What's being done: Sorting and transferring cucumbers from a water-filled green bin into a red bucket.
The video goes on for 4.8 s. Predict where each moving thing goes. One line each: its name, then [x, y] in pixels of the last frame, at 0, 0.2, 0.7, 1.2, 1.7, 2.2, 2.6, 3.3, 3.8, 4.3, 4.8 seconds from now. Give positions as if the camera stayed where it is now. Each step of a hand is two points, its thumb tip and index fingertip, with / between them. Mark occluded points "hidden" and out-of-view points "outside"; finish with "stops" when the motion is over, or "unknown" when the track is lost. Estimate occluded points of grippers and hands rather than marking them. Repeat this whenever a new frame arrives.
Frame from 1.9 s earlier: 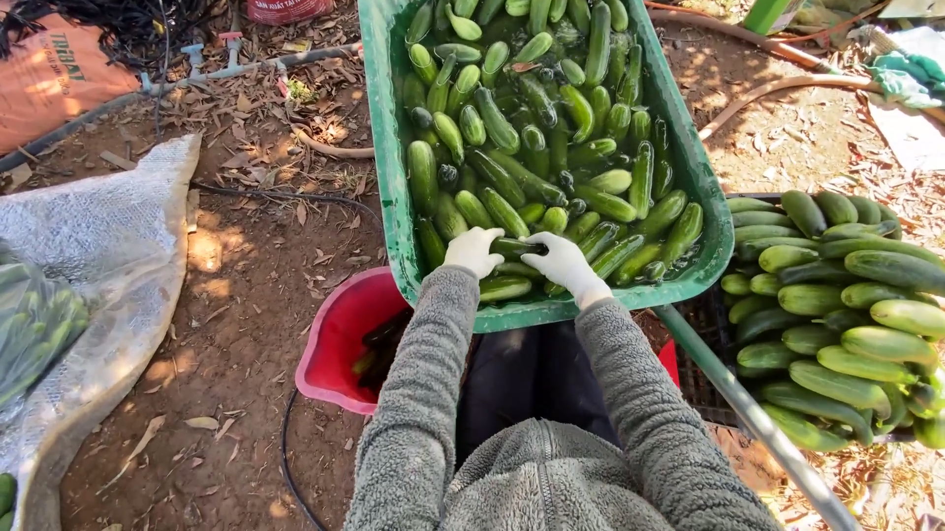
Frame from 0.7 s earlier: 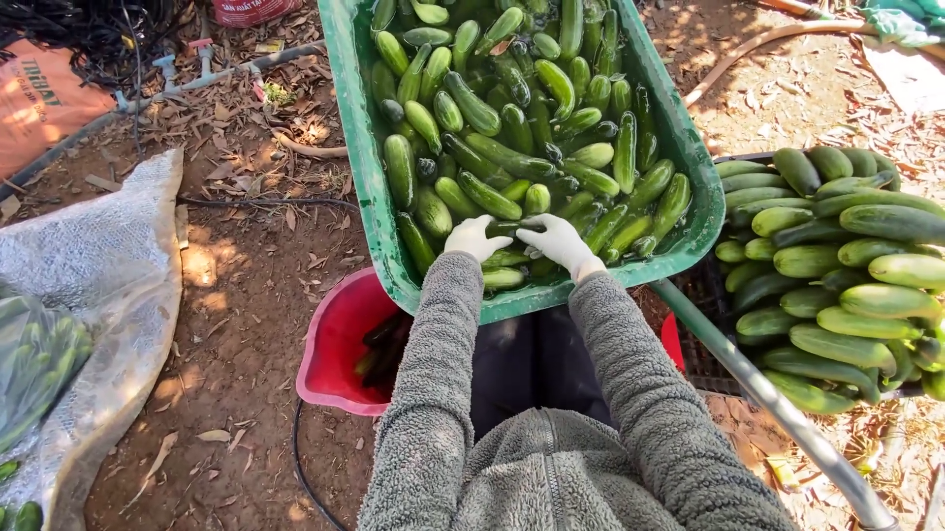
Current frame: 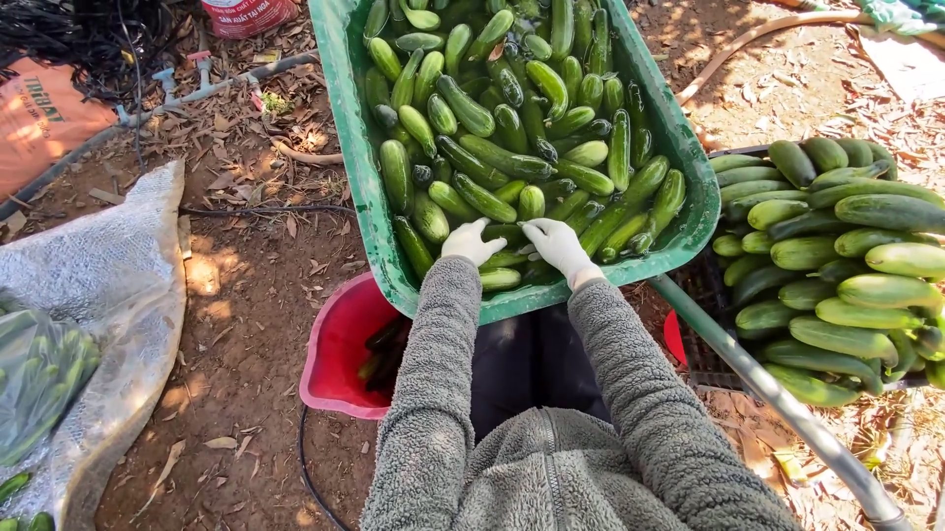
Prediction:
small dark green cucumber: [505, 233] [506, 232] [507, 234] [506, 227] [456, 206] [356, 323] hidden hidden hidden hidden hidden
small light green cucumber: [418, 128] [418, 128] [418, 128] [418, 128] [418, 128] [418, 128] [418, 128] [418, 128] [418, 128] [420, 135] [480, 212]
left hand: [505, 240]/[490, 220] [506, 244]/[489, 223] [492, 239]/[491, 221] [497, 236]/[483, 216] [455, 222]/[443, 201] [351, 334]/[348, 341] [406, 371]/[388, 367] [330, 223]/[329, 208] [446, 153]/[445, 141] [434, 163]/[434, 157] [449, 207]/[453, 201]
right hand: [526, 225]/[524, 224] [522, 237]/[526, 225] [524, 234]/[523, 226] [532, 226]/[530, 215] [534, 212]/[531, 211] [528, 215]/[526, 214] [530, 214]/[527, 213] [527, 219]/[528, 216] [519, 222]/[517, 216] [516, 225]/[516, 218] [505, 236]/[514, 196]

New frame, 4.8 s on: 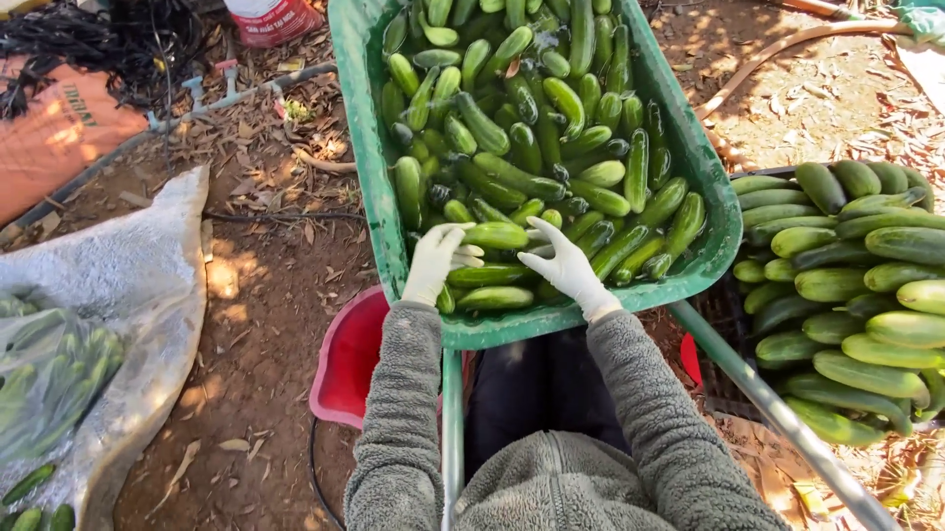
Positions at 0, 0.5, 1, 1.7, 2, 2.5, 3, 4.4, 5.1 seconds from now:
small light green cucumber: [496, 235] [504, 254] [512, 257] [522, 256] [519, 255] [518, 254] [472, 233] hidden hidden
left hand: [465, 228]/[470, 221] [492, 258]/[487, 242] [491, 255]/[497, 237] [504, 255]/[498, 245] [505, 254]/[500, 243] [505, 262]/[500, 244] [443, 247]/[444, 219] [394, 356]/[382, 345] [427, 185]/[427, 162]
right hand: [520, 258]/[531, 216] [518, 254]/[524, 243] [509, 263]/[531, 254] [517, 264]/[535, 241] [519, 258]/[534, 242] [517, 259]/[532, 240] stops

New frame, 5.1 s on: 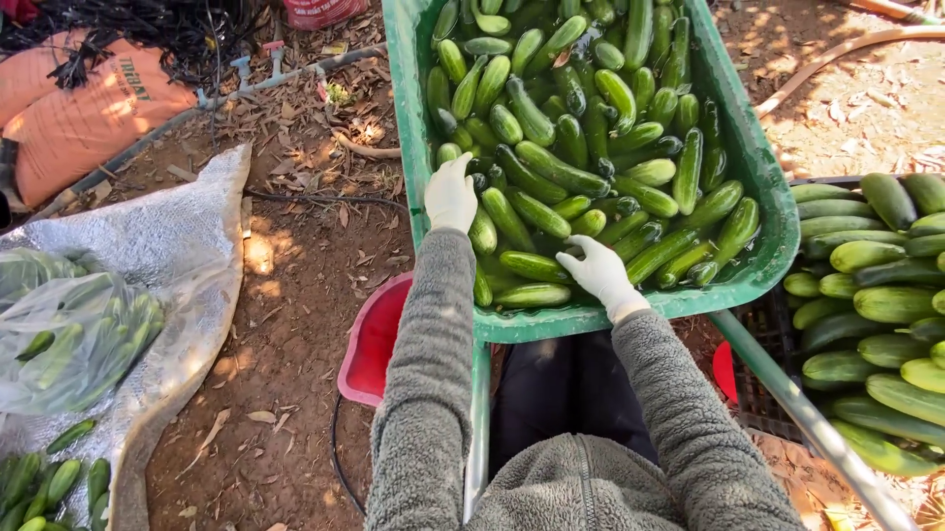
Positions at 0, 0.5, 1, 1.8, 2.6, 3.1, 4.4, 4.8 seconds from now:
green cucumber with pale side: [530, 112] [530, 112] [523, 120] [503, 120] [545, 244] [557, 247] stops
left hand: [469, 178]/[470, 155] [518, 145]/[505, 126] [523, 136]/[513, 131] [502, 125]/[485, 107] [553, 258]/[547, 232] [547, 239]/[539, 236] [557, 260]/[550, 232] [558, 257]/[545, 234]

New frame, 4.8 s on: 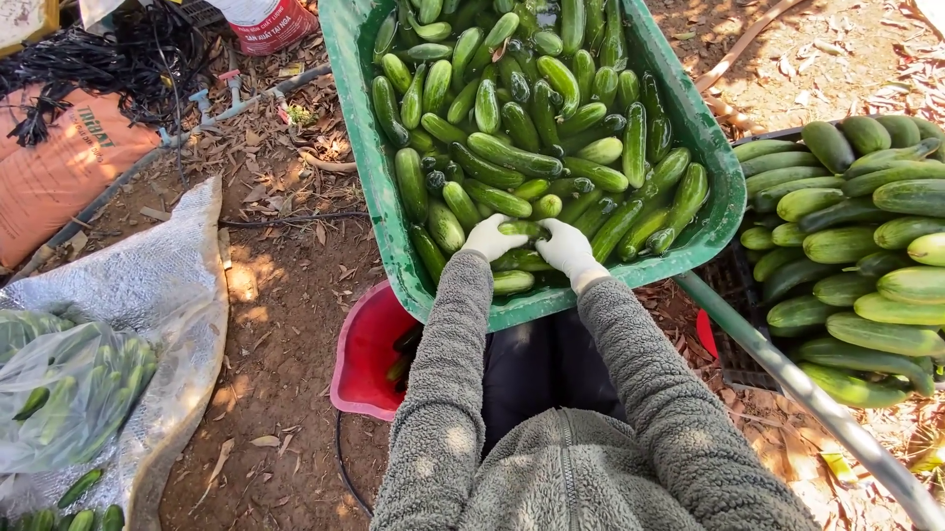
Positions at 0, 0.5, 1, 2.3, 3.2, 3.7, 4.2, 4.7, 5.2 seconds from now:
green cucumber with pale side: [521, 229] [518, 223] [522, 225] [513, 228] [335, 318] [428, 372] [433, 372] hidden hidden
left hand: [528, 240]/[514, 220] [519, 236]/[510, 211] [514, 240]/[507, 216] [515, 237]/[492, 215] [334, 327]/[316, 334] [430, 374]/[418, 371] [433, 383]/[418, 376] [385, 343]/[368, 333] [366, 302]/[332, 281]
right hand: [537, 238]/[539, 222] [534, 227]/[535, 211] [535, 231]/[539, 214] [534, 234]/[537, 227] [528, 230]/[535, 205] [521, 227]/[523, 210] [573, 118]/[570, 107] [553, 115]/[561, 112] [572, 87]/[579, 94]

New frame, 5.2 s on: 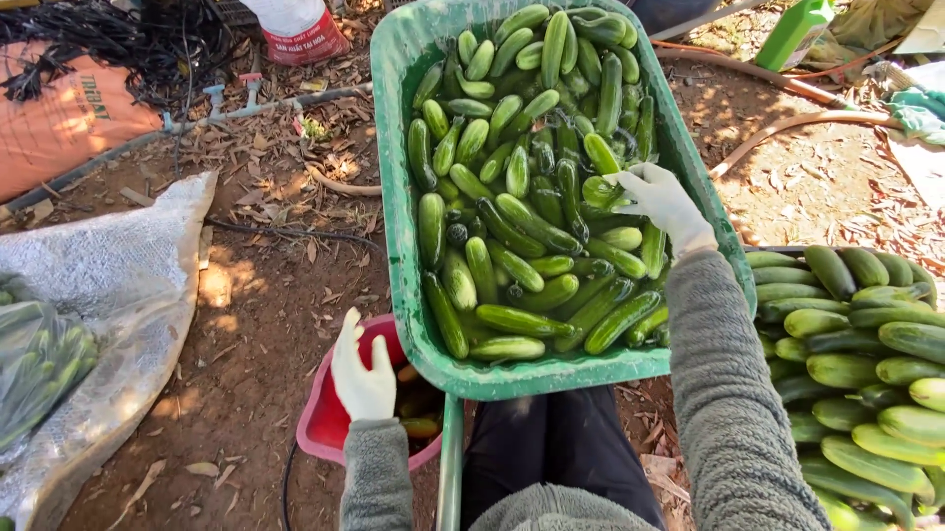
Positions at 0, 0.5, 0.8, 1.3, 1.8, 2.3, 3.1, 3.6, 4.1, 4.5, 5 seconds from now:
short green cucumber: [602, 189] [554, 292] [563, 293] [532, 294] [532, 293] [528, 288] [524, 286] [526, 280] [499, 272] [348, 328] [379, 413]
left hand: [379, 339]/[351, 312] [494, 299]/[483, 266] [526, 302]/[517, 272] [525, 305]/[519, 280] [522, 297]/[526, 275] [521, 297]/[515, 274] [517, 296]/[512, 272] [521, 296]/[519, 266] [496, 287]/[495, 257] [363, 335]/[334, 329] [401, 421]/[391, 409]
right hand: [617, 173]/[619, 179] [555, 291]/[548, 294] [566, 311]/[556, 298] [550, 303]/[552, 298] [553, 302]/[547, 299] [557, 293]/[549, 277] [550, 297]/[542, 291] stops

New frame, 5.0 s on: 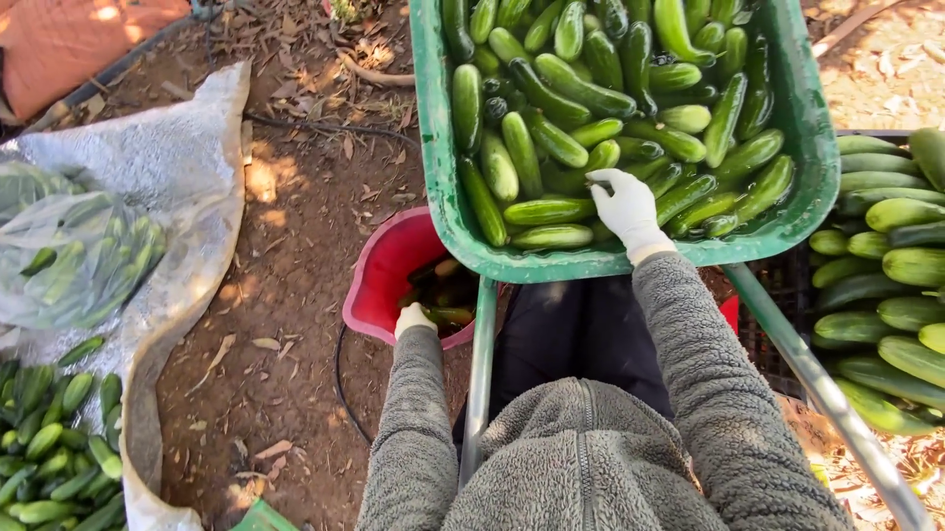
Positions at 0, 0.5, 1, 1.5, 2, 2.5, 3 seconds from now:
stubby green cucumber: [601, 158] [601, 158] [601, 158] [605, 170] [587, 185] stops
left hand: [435, 311]/[425, 300] [428, 306]/[422, 296] [418, 234]/[407, 207] [506, 192]/[502, 163] [554, 187]/[542, 155] [558, 173]/[552, 172] [564, 189]/[559, 176]
right hand: [591, 188]/[590, 175] [592, 189]/[592, 176] [607, 181]/[610, 164] [583, 179]/[607, 155] [588, 192]/[604, 171] [586, 197]/[599, 177] [596, 196]/[596, 175]

